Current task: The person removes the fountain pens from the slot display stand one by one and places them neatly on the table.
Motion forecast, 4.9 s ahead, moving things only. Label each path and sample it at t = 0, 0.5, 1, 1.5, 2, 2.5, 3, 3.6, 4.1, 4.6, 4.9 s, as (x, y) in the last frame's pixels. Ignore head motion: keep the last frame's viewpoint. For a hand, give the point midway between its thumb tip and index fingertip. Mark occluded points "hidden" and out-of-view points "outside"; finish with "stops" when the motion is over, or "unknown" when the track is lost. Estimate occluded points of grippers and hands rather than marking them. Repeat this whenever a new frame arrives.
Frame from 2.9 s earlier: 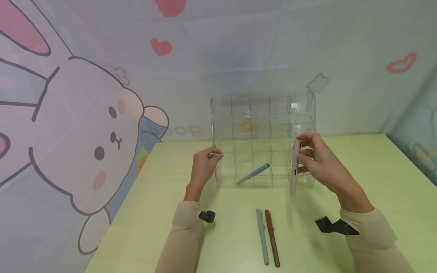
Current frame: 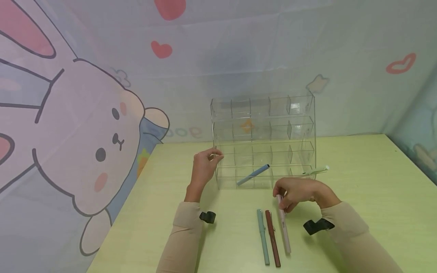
pale pink fountain pen: (283, 224) (279, 225) (281, 225) (283, 230) (282, 233) (283, 235) stops
right hand: (272, 199) (270, 200) (271, 201) (272, 206) (271, 208) (271, 211) (271, 212) (271, 214) (271, 214) (271, 208) (274, 199)

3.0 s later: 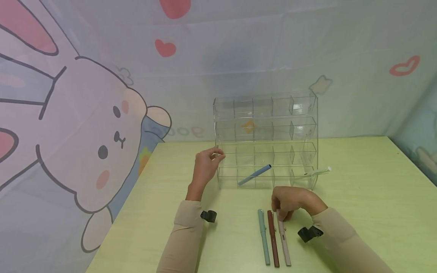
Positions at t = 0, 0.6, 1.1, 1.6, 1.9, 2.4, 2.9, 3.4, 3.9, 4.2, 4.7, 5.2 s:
right hand: (272, 212) (272, 214) (272, 214) (272, 208) (275, 199) (277, 189) (282, 175) (283, 166) (296, 157) (303, 159) (313, 160) (313, 164)

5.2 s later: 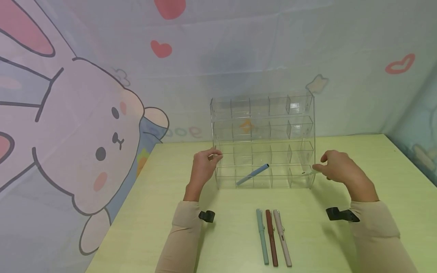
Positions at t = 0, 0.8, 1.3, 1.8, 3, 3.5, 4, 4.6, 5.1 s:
pale cream-green fountain pen: (311, 172) (310, 171) (310, 168) (309, 162) (314, 143) (314, 146) (312, 157) (307, 170) (302, 182)
right hand: (311, 163) (306, 163) (307, 157) (306, 150) (311, 128) (310, 129) (308, 134) (296, 147) (287, 160)

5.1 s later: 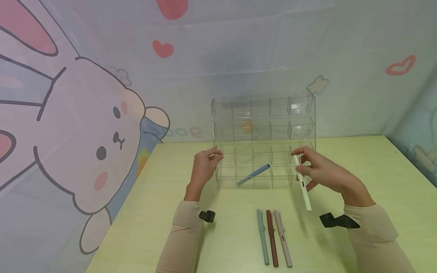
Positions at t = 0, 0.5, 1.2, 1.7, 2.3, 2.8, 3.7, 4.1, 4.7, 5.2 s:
pale cream-green fountain pen: (302, 183) (299, 195) (295, 206) (294, 211) (290, 215) (285, 219) (285, 210) (284, 210) (291, 220) (288, 226)
right hand: (287, 160) (284, 173) (281, 183) (281, 187) (278, 190) (275, 194) (276, 187) (273, 186) (278, 196) (278, 201)

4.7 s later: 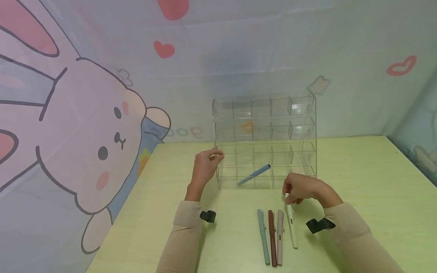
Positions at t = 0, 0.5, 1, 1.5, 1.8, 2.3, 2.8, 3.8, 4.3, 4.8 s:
pale cream-green fountain pen: (292, 221) (289, 226) (289, 232) (289, 235) (290, 237) stops
right hand: (279, 196) (279, 201) (277, 206) (275, 208) (276, 211) (276, 212) (276, 211) (278, 191) (276, 173) (271, 164)

